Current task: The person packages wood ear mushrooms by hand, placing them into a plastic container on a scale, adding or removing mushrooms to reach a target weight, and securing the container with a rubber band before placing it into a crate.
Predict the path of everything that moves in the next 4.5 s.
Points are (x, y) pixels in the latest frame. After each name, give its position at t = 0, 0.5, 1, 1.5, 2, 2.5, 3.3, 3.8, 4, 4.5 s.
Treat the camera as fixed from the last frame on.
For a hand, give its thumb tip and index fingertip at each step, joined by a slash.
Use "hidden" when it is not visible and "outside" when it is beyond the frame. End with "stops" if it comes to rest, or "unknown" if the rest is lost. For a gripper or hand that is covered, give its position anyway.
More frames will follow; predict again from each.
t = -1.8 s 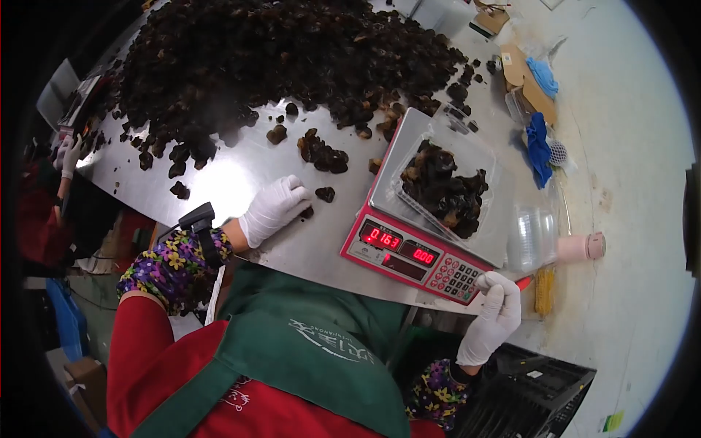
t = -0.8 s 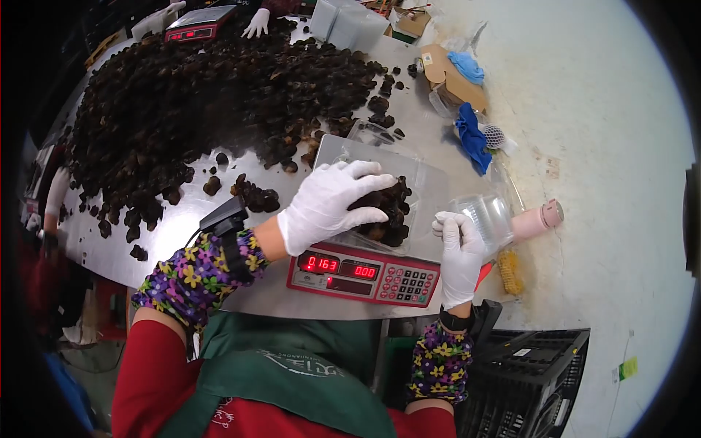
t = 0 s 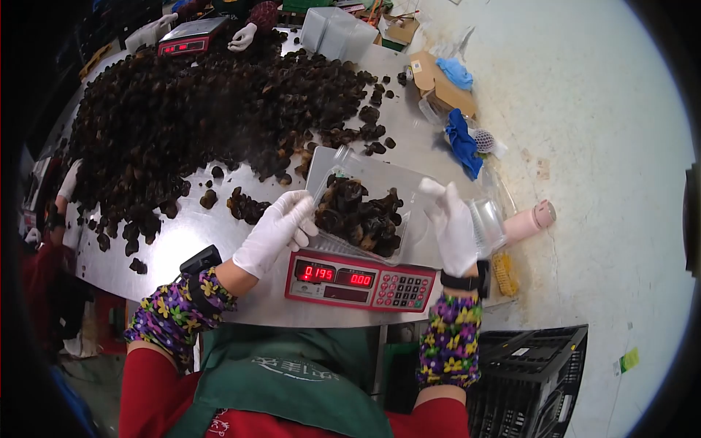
clear plastic clamshell container: (360, 216) (360, 222) (370, 220) (570, 422) hidden hidden hidden hidden hidden hidden
clear plastic clamshell container: hidden hidden hidden hidden hidden hidden (473, 217) (424, 217) (359, 204) (384, 221)
handful of wood ear mushrooms: (248, 207) (248, 207) (248, 207) (248, 207) (248, 207) (248, 207) (259, 213) (264, 253) (268, 249) (346, 212)
left hand: (313, 208)/(308, 196) (309, 241)/(305, 233) (316, 268)/(309, 260) (369, 332)/(373, 325) (288, 293)/(294, 291) (204, 276)/(209, 271) (266, 227)/(266, 184) (264, 266)/(271, 247) (264, 261)/(269, 248) (344, 219)/(350, 205)
right hand: (445, 187)/(428, 182) (400, 262)/(398, 263) (399, 278)/(418, 256) (589, 437)/(599, 426) (547, 406)/(559, 390) (459, 245)/(464, 238) (465, 246)/(472, 243) (400, 249)/(400, 239) (363, 259)/(363, 245) (356, 269)/(353, 255)

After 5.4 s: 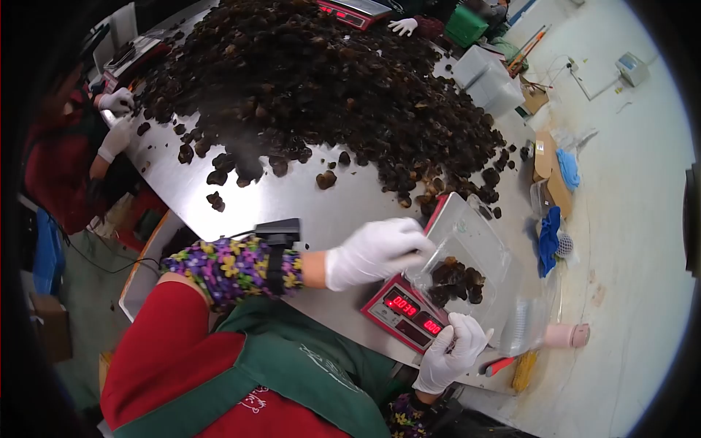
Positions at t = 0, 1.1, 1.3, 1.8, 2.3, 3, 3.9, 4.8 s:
handful of wood ear mushrooms: hidden hidden hidden hidden (321, 248) (324, 243) (332, 272) (318, 274)
handful of wood ear mushrooms: hidden hidden hidden hidden (280, 210) (285, 216) (287, 234) (285, 225)
left hand: (420, 259)/(427, 251) (336, 136)/(327, 121) (352, 193)/(357, 178) (292, 255)/(298, 231) (277, 204)/(280, 187) (295, 260)/(295, 230) (280, 241)/(282, 221) (293, 255)/(294, 210)
right hand: (450, 329)/(451, 318) (304, 297)/(302, 283) (305, 296)/(303, 283) (312, 294)/(309, 283) (315, 295)/(312, 283) (303, 263)/(305, 235) (322, 289)/(335, 268) (306, 280)/(314, 265)

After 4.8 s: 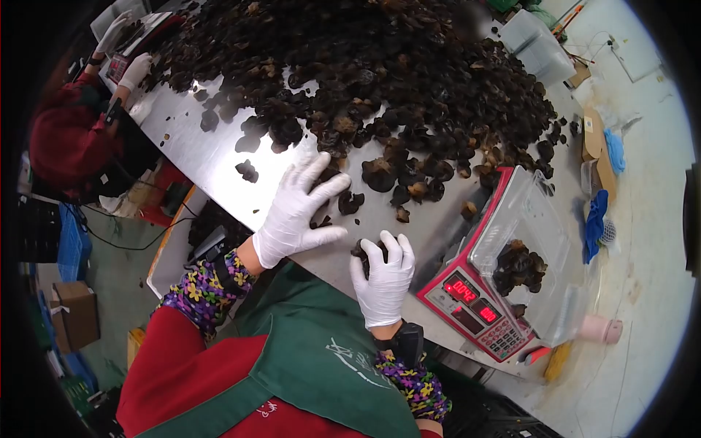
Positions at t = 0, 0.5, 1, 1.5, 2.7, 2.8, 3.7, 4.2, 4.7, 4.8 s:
handful of wood ear mushrooms: (369, 253) (366, 262) (536, 306) (528, 299) hidden hidden hidden hidden hidden hidden
handful of wood ear mushrooms: (332, 197) (335, 210) (344, 218) (368, 214) hidden hidden hidden hidden hidden hidden
handful of wood ear mushrooms: hidden hidden (426, 183) (426, 183) (419, 183) (416, 184) (558, 276) (552, 279) hidden hidden
brown wood ear mushroom piece: hidden hidden hidden hidden hidden hidden hidden (546, 312) (568, 318) (560, 311)
left hand: (343, 233)/(344, 179) (343, 229)/(346, 201) (353, 236)/(358, 214) (389, 217)/(398, 209) (408, 198)/(428, 167) (407, 194)/(421, 177) (549, 285)/(570, 271) (525, 278)/(543, 245) (503, 247)/(512, 224) (549, 291)/(550, 245)
right hand: (355, 260)/(365, 242) (359, 267)/(365, 254) (522, 295)/(546, 288) (545, 341)/(556, 335) (461, 342)/(466, 339) (465, 343)/(469, 339) (539, 345)/(561, 334) (534, 317)/(561, 300) (555, 321)/(578, 309) (540, 318)/(572, 299)

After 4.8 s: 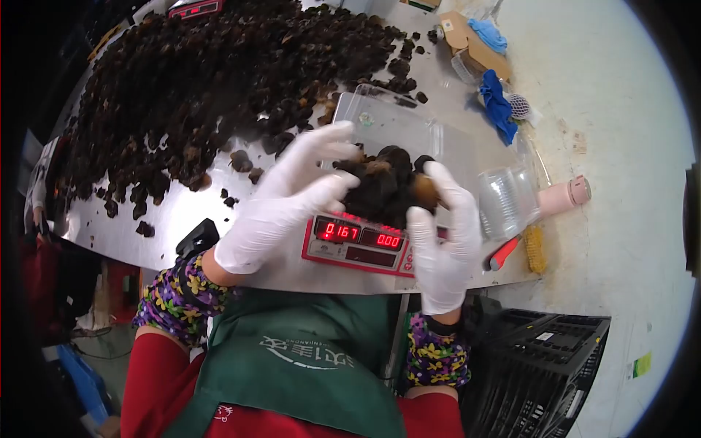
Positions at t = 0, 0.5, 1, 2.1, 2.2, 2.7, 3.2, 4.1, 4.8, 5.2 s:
clear plastic clamshell container: (384, 177) (384, 177) (383, 182) (382, 190) (381, 192) (378, 187) (379, 188) (388, 178) (419, 226) (580, 393)
brown wood ear mushroom piece: (424, 192) (261, 199) hidden hidden hidden hidden hidden hidden hidden hidden
left hand: (343, 176)/(349, 134) (277, 173)/(286, 175) (310, 178)/(318, 188) (324, 225)/(315, 212) (324, 228)/(315, 213) (320, 222)/(312, 211) (321, 222)/(312, 216) (322, 161)/(324, 144) (348, 256)/(346, 249) (409, 340)/(414, 335)
right hand: (404, 212)/(429, 170) (486, 174)/(480, 159) (488, 154)/(457, 149) (430, 237)/(428, 239) (430, 236)/(428, 238) (428, 235)/(428, 235) (427, 225)/(430, 224) (441, 227)/(426, 225) (437, 287)/(429, 284) outside/(564, 437)

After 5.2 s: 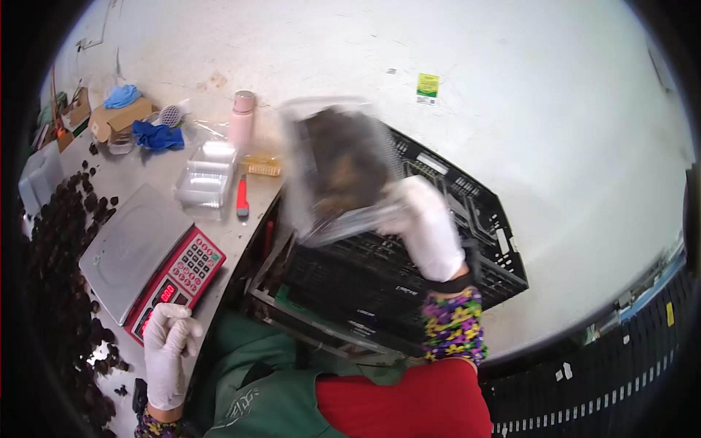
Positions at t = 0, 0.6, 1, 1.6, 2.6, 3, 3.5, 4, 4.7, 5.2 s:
clear plastic clamshell container: (340, 170) (479, 241) (467, 236) hidden hidden hidden hidden hidden hidden hidden
clear plastic clamshell container: hidden hidden hidden hidden (177, 148) (110, 263) (92, 283) stops
small bunch of wood ear mushrooms: hidden hidden hidden hidden hidden hidden (102, 376) (122, 397) (111, 389) (126, 276)
left hand: (183, 317)/(184, 312) (157, 320)/(162, 322) (155, 324)/(161, 325) (134, 388)/(137, 388) (110, 393)/(107, 390) (97, 341)/(92, 341) (97, 371)/(91, 367) (116, 392)/(113, 394) (105, 380)/(105, 384) (116, 284)/(101, 267)
right hand: (404, 185)/(391, 191) (501, 251)/(499, 258) (486, 253)/(484, 258) (200, 196)/(198, 189) (199, 148)/(203, 146) (148, 277)/(138, 270) (144, 311)/(132, 308) (147, 360)/(132, 362) (146, 338)/(134, 338) (147, 292)/(137, 286)

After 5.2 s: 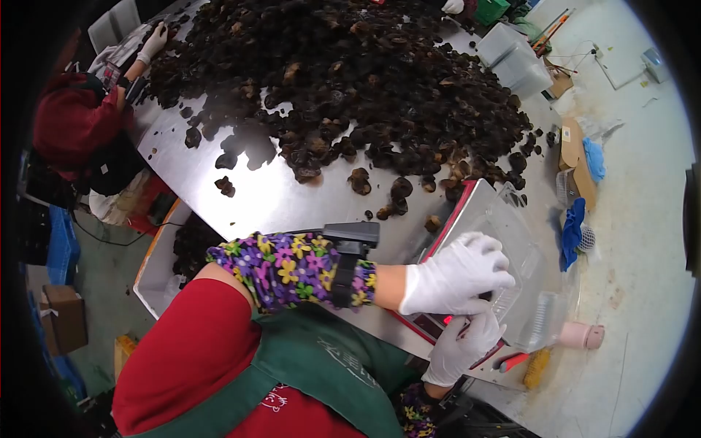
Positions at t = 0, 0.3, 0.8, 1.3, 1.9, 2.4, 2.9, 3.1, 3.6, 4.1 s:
small bunch of wood ear mushrooms: (485, 293) (464, 283) stops
dark wood ear mushroom piece: (359, 181) (357, 185) (354, 192) (345, 199) (481, 265) (482, 278) stops
small bunch of wood ear mushrooms: hidden hidden hidden (370, 200) (370, 200) (359, 205) (383, 215) (392, 228) (409, 208) (498, 233)
left hand: (486, 296)/(507, 281) (372, 183)/(377, 175) (348, 195)/(357, 180) (342, 195)/(347, 191) (482, 255)/(497, 242) (360, 212)/(361, 204) (390, 228)/(390, 201) (387, 232)/(393, 221) (405, 221)/(405, 207) (496, 243)/(504, 229)
right hand: (464, 318)/(472, 305) (479, 334)/(483, 323) (476, 330)/(478, 319) unknown

